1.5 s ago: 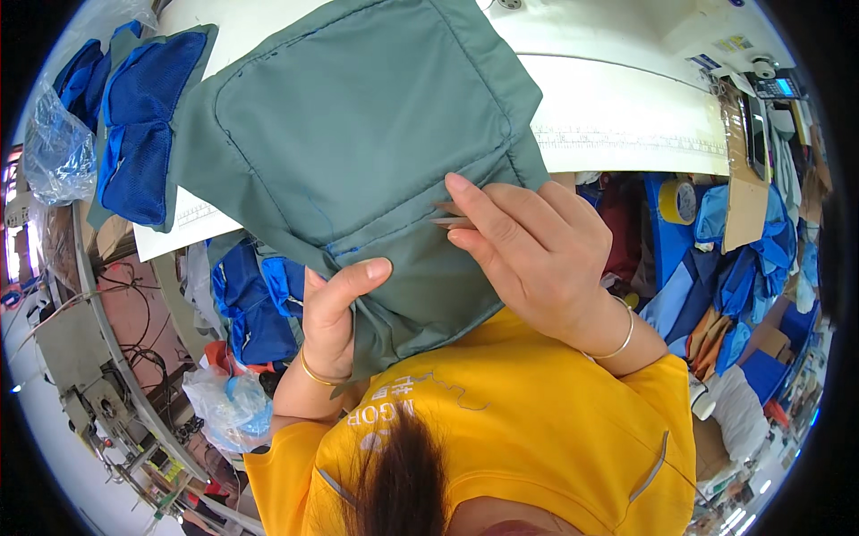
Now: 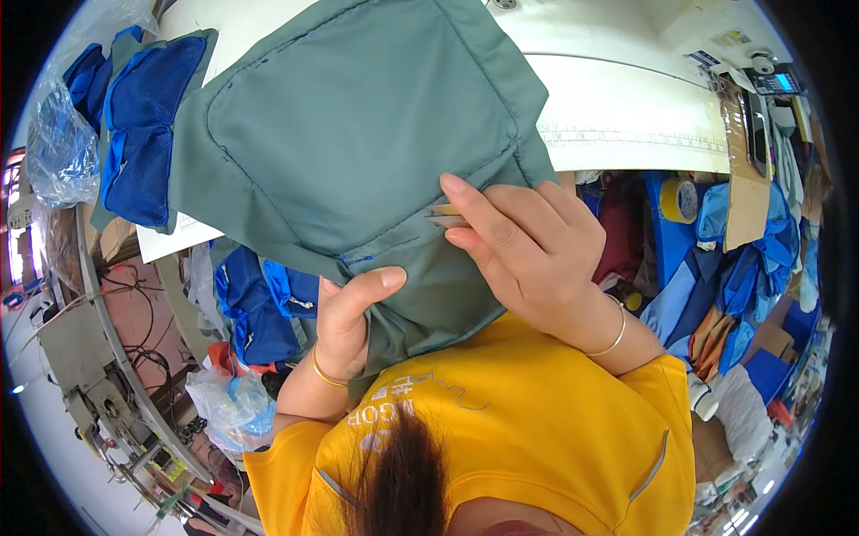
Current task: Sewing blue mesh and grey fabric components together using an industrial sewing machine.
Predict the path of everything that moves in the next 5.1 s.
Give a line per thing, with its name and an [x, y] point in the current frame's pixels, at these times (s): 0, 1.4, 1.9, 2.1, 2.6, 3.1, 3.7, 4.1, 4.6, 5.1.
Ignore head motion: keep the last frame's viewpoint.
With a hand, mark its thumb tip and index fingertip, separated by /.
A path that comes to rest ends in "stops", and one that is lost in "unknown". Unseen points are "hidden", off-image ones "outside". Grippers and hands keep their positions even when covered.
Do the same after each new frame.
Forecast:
grey fabric panel with blue mesh pockets: [383, 181] [384, 180] [374, 182] [373, 182] [381, 186] [376, 179] [388, 175] [387, 175] [398, 173] [417, 164]
thread snips: [460, 217] [503, 190] [474, 235] [474, 236] [485, 233] [468, 295] [495, 213] [475, 219] [483, 286] [492, 304]
left hand: [389, 280]/[403, 229] [387, 269]/[387, 219] [414, 276]/[381, 213] [415, 279]/[380, 213] [421, 274]/[394, 212] [425, 257]/[413, 238] [414, 245]/[396, 195] [424, 252]/[404, 203] [433, 253]/[420, 213] [417, 231]/[406, 203]
right hand: [457, 231]/[449, 185] [461, 211]/[498, 191] [449, 251]/[479, 223] [455, 250]/[483, 225] [460, 252]/[483, 216] [447, 259]/[446, 251] [475, 230]/[489, 204] [459, 230]/[479, 203] [465, 241]/[452, 218] [431, 295]/[442, 290]

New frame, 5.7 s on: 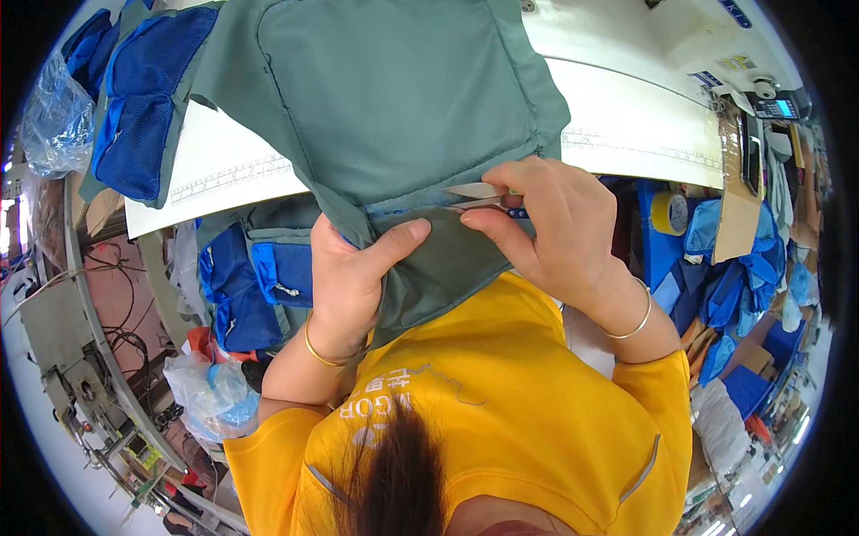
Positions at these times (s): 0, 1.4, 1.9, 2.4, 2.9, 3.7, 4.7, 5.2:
grey fabric panel with blue mesh pockets: [409, 154] [396, 158] [394, 160] [385, 159] [391, 165] [431, 145] [431, 156] [426, 170]
thread snips: [494, 200] [467, 204] [464, 204] [472, 205] [463, 269] [510, 292] [444, 205] [542, 192]
left hand: [422, 227]/[409, 177] [421, 231]/[401, 182] [419, 233]/[401, 183] [421, 235]/[407, 179] [432, 237]/[411, 190] [436, 215]/[421, 177] [433, 229]/[428, 184] [415, 229]/[420, 193]
right hand: [466, 220]/[493, 183] [465, 222]/[464, 161] [458, 219]/[469, 159] [462, 220]/[471, 161] [460, 242]/[459, 207] [452, 244]/[461, 238] [453, 218]/[463, 192] [509, 203]/[534, 178]

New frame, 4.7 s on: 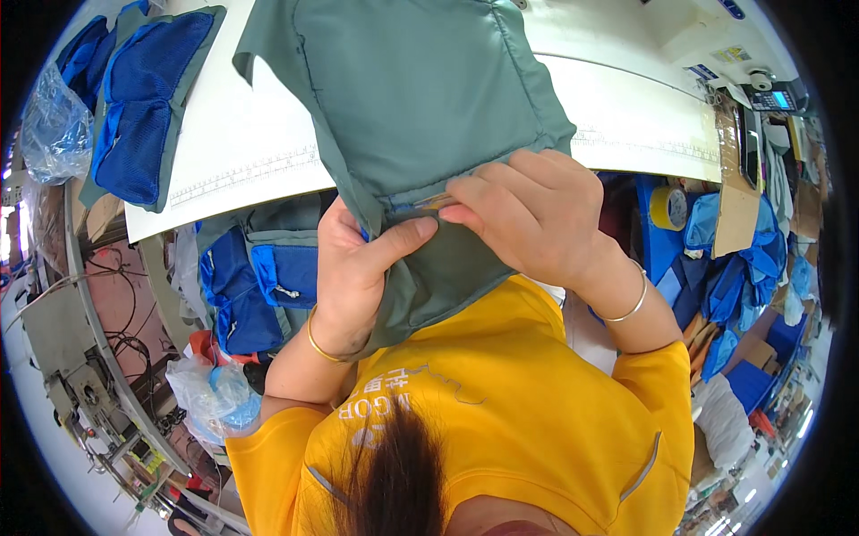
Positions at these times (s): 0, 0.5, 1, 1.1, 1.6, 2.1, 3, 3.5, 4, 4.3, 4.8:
grey fabric panel with blue mesh pockets: [427, 154] [422, 168] [416, 169] [416, 170] [416, 167] [409, 166] [406, 165] [388, 164] [389, 164] [387, 168] [372, 144]
thread snips: [440, 202] [538, 188] [510, 201] [515, 194] [480, 263] [576, 199] [520, 229] [551, 196] [503, 200] [590, 209] hidden
left hand: [430, 227]/[424, 182] [413, 227]/[417, 191] [403, 246]/[403, 191] [406, 243]/[406, 189] [408, 244]/[407, 188] [391, 252]/[393, 213] [378, 249]/[407, 216] [358, 240]/[376, 231] [359, 265]/[419, 219] [353, 247]/[394, 213] [272, 234]/[262, 200]
right hand: [449, 215]/[459, 189] [505, 200]/[530, 174] [490, 211]/[507, 182] [482, 205]/[509, 180] [490, 214]/[474, 197] [521, 174]/[549, 144] [497, 184]/[510, 155] [497, 192]/[508, 179] [459, 218]/[503, 182] [547, 211]/[554, 192] [688, 501]/[629, 535]

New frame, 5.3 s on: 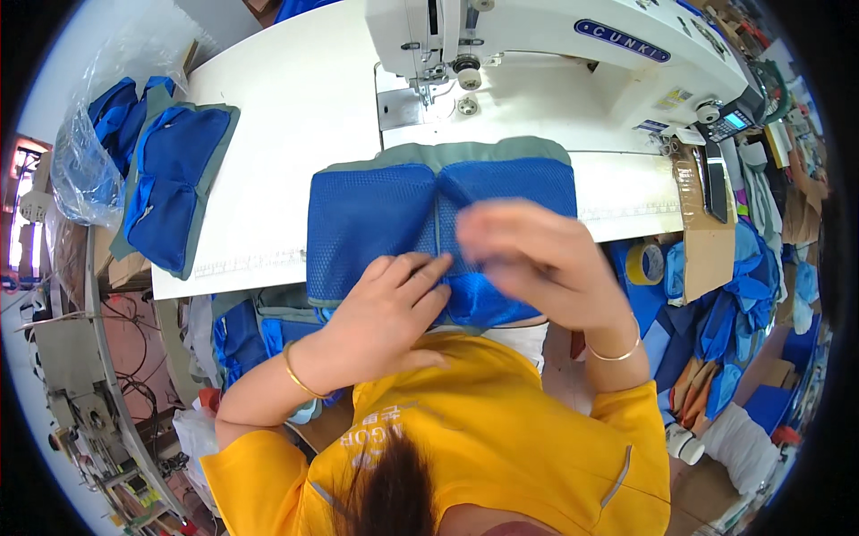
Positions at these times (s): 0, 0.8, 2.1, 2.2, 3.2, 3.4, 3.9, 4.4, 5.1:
grey fabric panel with blue mesh pockets: [432, 230] [444, 197] [439, 156] [440, 160] [437, 160] [439, 160] [431, 156] stops
thread snips: hidden [474, 154] [471, 214] [468, 216] [451, 228] [458, 229] [445, 159] [433, 160] [437, 160]
left hand: [437, 327]/[432, 279] [418, 175]/[428, 126] [420, 199]/[420, 169] [420, 210]/[422, 181] [411, 161]/[419, 148] [421, 187]/[424, 153] [417, 195]/[414, 159] [421, 202]/[418, 162] [416, 200]/[412, 165]
right hand: [514, 299]/[499, 259] [481, 147]/[463, 132] [490, 196]/[469, 170] [488, 206]/[467, 181] [470, 211]/[469, 202] [476, 212]/[474, 200] [454, 171]/[464, 152] [451, 172]/[452, 163] [460, 171]/[459, 165]

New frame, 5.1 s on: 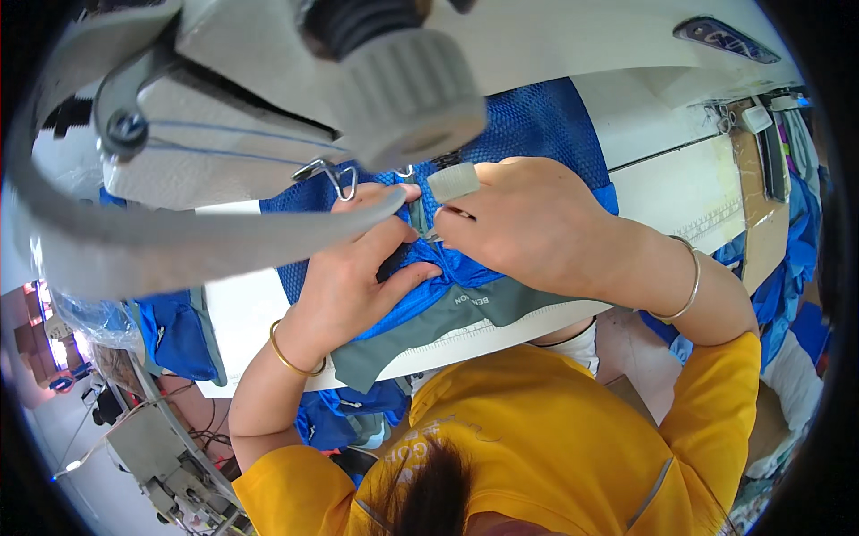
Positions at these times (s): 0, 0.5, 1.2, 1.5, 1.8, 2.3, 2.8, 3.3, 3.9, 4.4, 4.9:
thread snips: [438, 230] [447, 231] [460, 233] [477, 290] [482, 300] [453, 220] hidden hidden hidden [473, 294] [465, 254]
left hand: [426, 277]/[407, 241] [424, 277]/[409, 240] [434, 281]/[426, 222] [425, 278]/[421, 233] [427, 275]/[417, 239] [422, 275]/[407, 243] [420, 274]/[405, 241] [421, 275]/[412, 243] [421, 274]/[413, 241] [429, 280]/[420, 239] [424, 277]/[405, 247]
right hand: [471, 238]/[468, 231] [469, 246]/[469, 238] [496, 242]/[488, 229] [497, 266]/[481, 243] [504, 275]/[481, 249] [480, 235]/[485, 220] [463, 237]/[463, 229] [464, 238]/[464, 231] [465, 248]/[459, 240] [476, 273]/[462, 244] [467, 251]/[472, 231]

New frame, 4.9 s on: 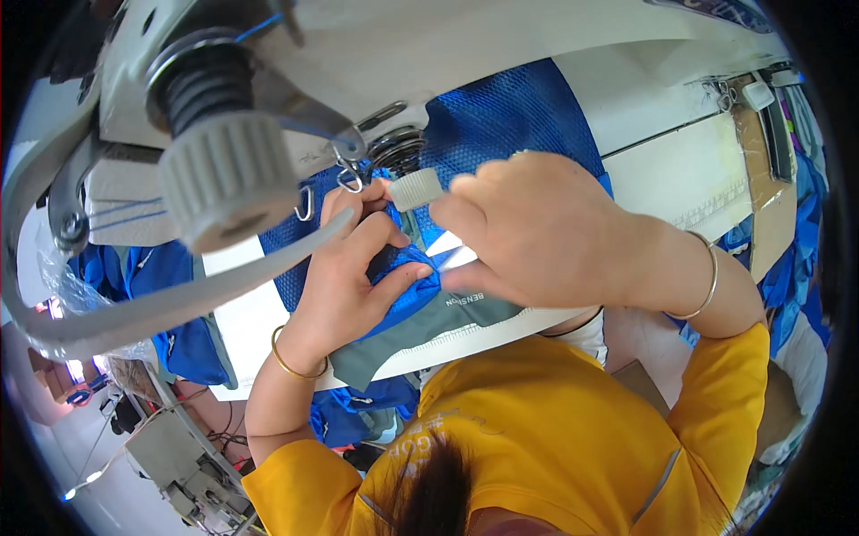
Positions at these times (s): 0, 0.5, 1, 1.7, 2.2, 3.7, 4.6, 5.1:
grey fabric panel with blue mesh pockets: [419, 225] [416, 250] [416, 252] [429, 219] [423, 221] [411, 220] [417, 228] [404, 212]
thread snips: [455, 251] hidden hidden [457, 301] [463, 271] [447, 258] [438, 242] hidden
left hand: [419, 274]/[398, 246] [420, 272]/[400, 243] [420, 273]/[402, 239] [426, 274]/[412, 235] [418, 272]/[399, 250] [422, 273]/[407, 237] [417, 270]/[401, 246] [419, 270]/[402, 243]
right hand: [457, 248]/[462, 227] [444, 234]/[440, 224] [443, 235]/[437, 230] [468, 268]/[446, 246] [478, 265]/[467, 239] [460, 246]/[446, 231] [455, 239]/[454, 217] [446, 244]/[445, 237]

